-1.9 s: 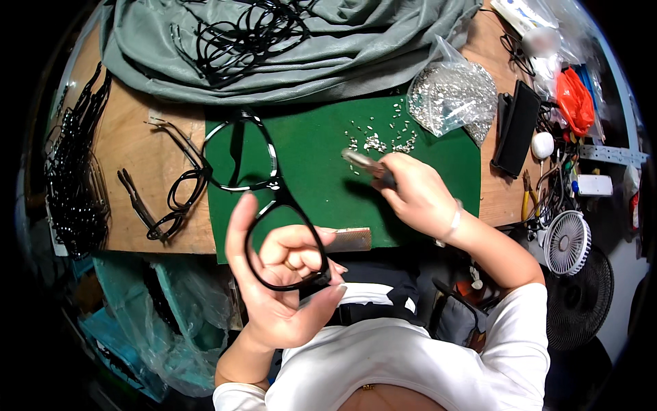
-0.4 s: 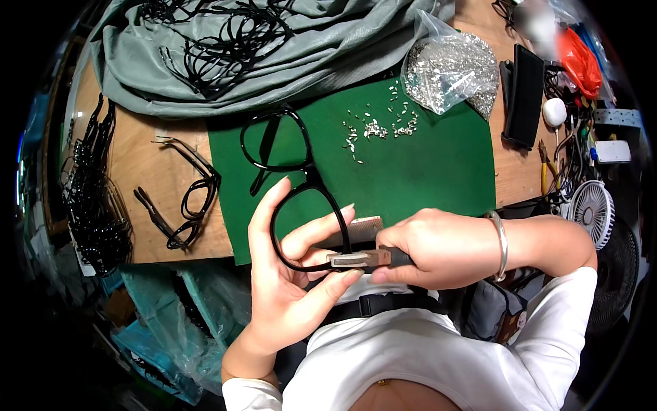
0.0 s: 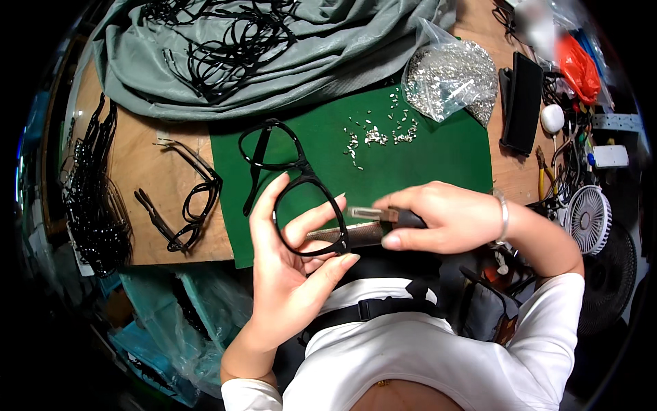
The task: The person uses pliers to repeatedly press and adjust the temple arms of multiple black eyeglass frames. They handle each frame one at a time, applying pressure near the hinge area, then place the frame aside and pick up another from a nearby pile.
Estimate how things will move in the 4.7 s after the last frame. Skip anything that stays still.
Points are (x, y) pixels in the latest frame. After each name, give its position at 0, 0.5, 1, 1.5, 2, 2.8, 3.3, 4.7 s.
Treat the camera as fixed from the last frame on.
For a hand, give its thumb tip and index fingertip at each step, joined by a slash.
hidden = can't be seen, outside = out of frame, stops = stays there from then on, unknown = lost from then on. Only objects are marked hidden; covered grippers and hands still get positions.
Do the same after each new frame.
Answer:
pliers with dark handles: (390, 216) (372, 168) (350, 177) (384, 186) (375, 184) (385, 250) (385, 185) (377, 199)
black eyeglass frame: (304, 170) (300, 221) (343, 252) (352, 251) (349, 271) (349, 284) (299, 240) hidden
left hand: (352, 256)/(285, 178) (339, 287)/(278, 217) (347, 256)/(346, 246) (365, 262)/(343, 219) (358, 289)/(346, 233) (357, 302)/(355, 258) (310, 257)/(296, 217) (285, 271)/(232, 215)
right hand: (389, 242)/(384, 211) (379, 186)/(379, 165) (377, 177)/(375, 174) (356, 215)/(363, 213) (359, 223)/(363, 226) (383, 269)/(395, 251) (378, 207)/(385, 194) (400, 199)/(386, 172)

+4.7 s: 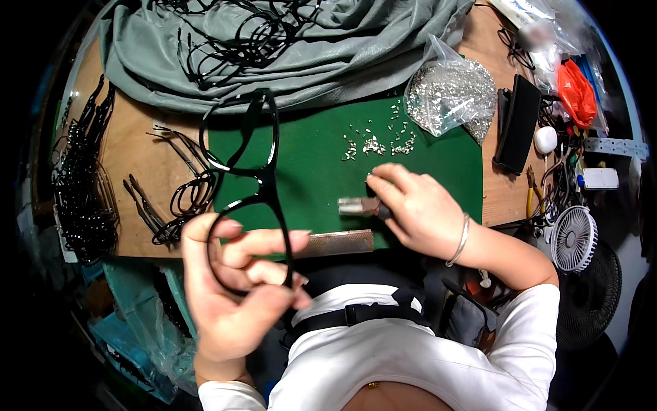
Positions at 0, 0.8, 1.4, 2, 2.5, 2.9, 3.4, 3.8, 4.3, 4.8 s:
pliers with dark handles: (371, 207) (406, 196) (407, 192) (403, 189) (389, 201) (388, 269) (374, 259) (366, 217) (359, 181) (385, 201)
black eyeglass frame: (267, 185) (312, 167) (312, 164) (309, 165) (315, 164) (311, 176) (318, 175) (311, 200) (340, 254) (344, 259)
left hand: (284, 274)/(230, 214) (363, 250)/(286, 181) (374, 240)/(293, 183) (368, 237)/(292, 192) (367, 255)/(292, 179) (347, 280)/(280, 186) (352, 270)/(289, 184) (344, 280)/(286, 201) (348, 298)/(326, 240) (363, 268)/(336, 223)
right hand: (393, 209)/(381, 181) (384, 222)/(387, 207) (373, 227)/(374, 221) (369, 229)/(372, 224) (362, 243)/(359, 237) (382, 296)/(382, 282) (374, 283)/(378, 254) (376, 227)/(377, 181) (380, 191)/(378, 179) (353, 224)/(357, 220)

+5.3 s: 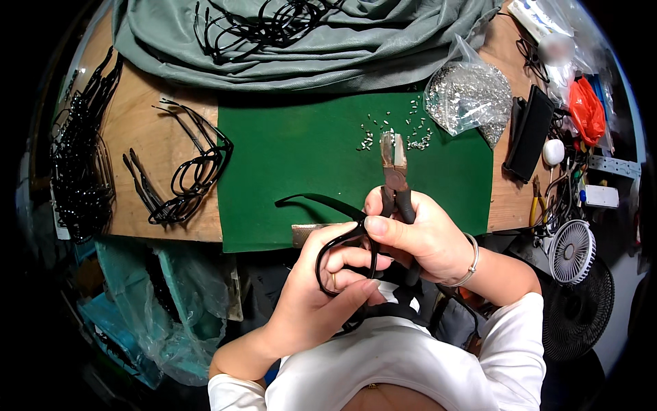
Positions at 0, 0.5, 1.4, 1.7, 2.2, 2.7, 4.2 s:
pliers with dark handles: (395, 183) (398, 255) (383, 200) (389, 200) (397, 197) (381, 196) (412, 177)
black eyeglass frame: (356, 269) (342, 284) (345, 280) (246, 160) hidden hidden hidden
black eyeglass frame: hidden hidden hidden hidden hidden (383, 9) (334, 148)
left hand: (368, 285)/(354, 223) (349, 303)/(355, 255) (350, 291)/(350, 234) (257, 172)/(249, 146) (226, 124)/(211, 94) outside/(338, 9) (378, 233)/(316, 162)
right hand: (369, 217)/(373, 230) (393, 286)/(398, 280) (385, 222)/(390, 202) (383, 220)/(390, 206) (384, 219)/(390, 204) (388, 207)/(389, 183) (384, 215)/(386, 216)

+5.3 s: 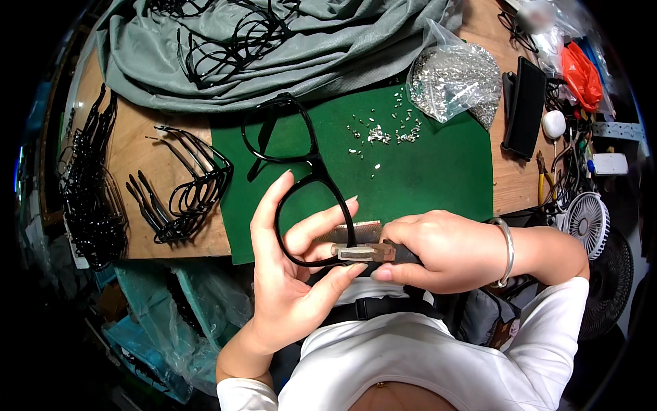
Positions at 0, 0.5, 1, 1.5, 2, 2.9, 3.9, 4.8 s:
pliers with dark handles: (382, 253) (393, 217) (373, 167) (391, 194) (381, 176) (403, 204) (398, 238) (393, 202)
black eyeglass frame: (316, 165) (315, 165) (320, 217) (350, 246) (352, 261) (342, 289) (340, 281) (352, 281)
left hand: (365, 267)/(281, 176) (353, 257)/(289, 176) (348, 284)/(293, 215) (360, 256)/(344, 226) (367, 276)/(352, 223) (350, 319)/(352, 259) (351, 299)/(352, 245) (359, 301)/(361, 252)
right hand: (381, 280)/(393, 255) (389, 248)/(394, 230) (387, 179)/(387, 165) (371, 218)/(379, 205) (357, 216)/(361, 216) (388, 241)/(392, 237) (393, 268)/(386, 244) (377, 243)/(381, 234)

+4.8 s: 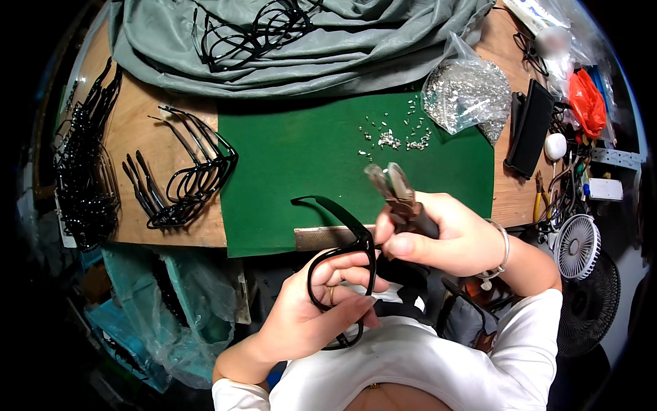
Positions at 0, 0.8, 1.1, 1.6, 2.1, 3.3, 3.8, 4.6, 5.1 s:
pliers with dark handles: (404, 208) (391, 250) (400, 219) (401, 189) (398, 190) (416, 201) (386, 202) (388, 164) (396, 157)
black eyeglass frame: (355, 283) (356, 288) (353, 287) (255, 157) hidden hidden hidden hidden hidden
black eyeglass frame: hidden hidden hidden hidden hidden (282, 28) (198, 142) (307, 173) (306, 168)
left hand: (361, 303)/(366, 254) (363, 304)/(362, 254) (359, 302)/(362, 247) (270, 182)/(255, 146) (206, 199)/(191, 182) (271, 46)/(262, 44) (200, 244)/(176, 170) (355, 263)/(271, 178) (361, 254)/(274, 178)
right hand: (388, 247)/(389, 237) (389, 272)/(402, 251) (400, 246)/(405, 230) (390, 211)/(399, 201) (390, 209)/(398, 199) (406, 223)/(410, 208) (402, 209)/(395, 173) (395, 185)/(397, 175) (394, 178)/(402, 170)

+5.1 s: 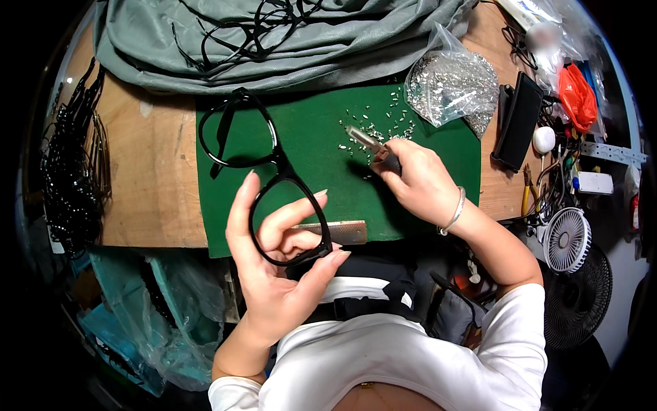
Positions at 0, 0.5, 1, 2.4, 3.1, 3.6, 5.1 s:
pliers with dark handles: (380, 151) (372, 170) (381, 178) (374, 236) (360, 173) (372, 198) (372, 248)
black eyeglass frame: (282, 164) (287, 161) (300, 160) (302, 164) (306, 215) (327, 250) (333, 287)
left hand: (342, 253)/(249, 176) (344, 244)/(260, 174) (353, 238)/(278, 183) (334, 266)/(272, 170) (323, 281)/(277, 206) (345, 258)/(318, 217) (341, 302)/(342, 252)
right hand: (377, 173)/(386, 165) (378, 192)/(379, 175) (354, 225)/(358, 222) (373, 270)/(376, 257) (381, 185)/(381, 170) (335, 217)/(342, 215) (373, 274)/(381, 252)

